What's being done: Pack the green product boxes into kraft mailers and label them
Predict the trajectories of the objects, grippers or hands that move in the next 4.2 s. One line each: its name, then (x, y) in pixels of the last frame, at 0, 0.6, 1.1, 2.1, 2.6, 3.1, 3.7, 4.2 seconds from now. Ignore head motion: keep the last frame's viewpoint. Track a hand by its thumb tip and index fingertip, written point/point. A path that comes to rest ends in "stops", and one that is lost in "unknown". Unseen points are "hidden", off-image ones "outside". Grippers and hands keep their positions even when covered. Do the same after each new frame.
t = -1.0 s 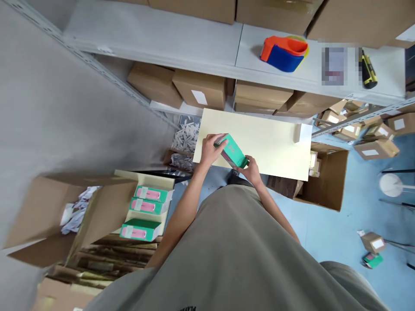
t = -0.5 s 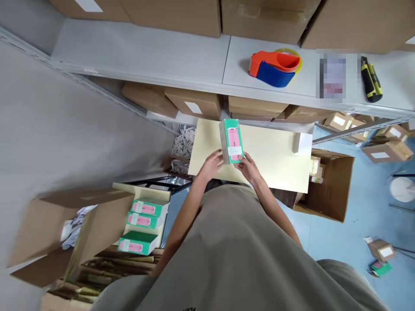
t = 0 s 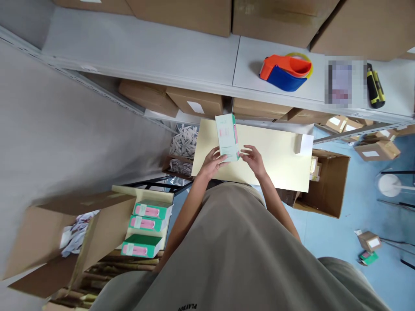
left hand: (227, 156)/(223, 149) (219, 155)/(214, 151) (222, 157)/(213, 151) (219, 157)/(217, 151) (226, 161)/(216, 150) (224, 161)/(221, 157) (224, 160)/(222, 159) (227, 163)/(218, 152)
right hand: (240, 152)/(242, 148) (229, 147)/(235, 142) (221, 145)/(234, 140) (226, 145)/(237, 144) (223, 147)/(236, 144) (230, 147)/(238, 145) (230, 146)/(241, 137) unknown

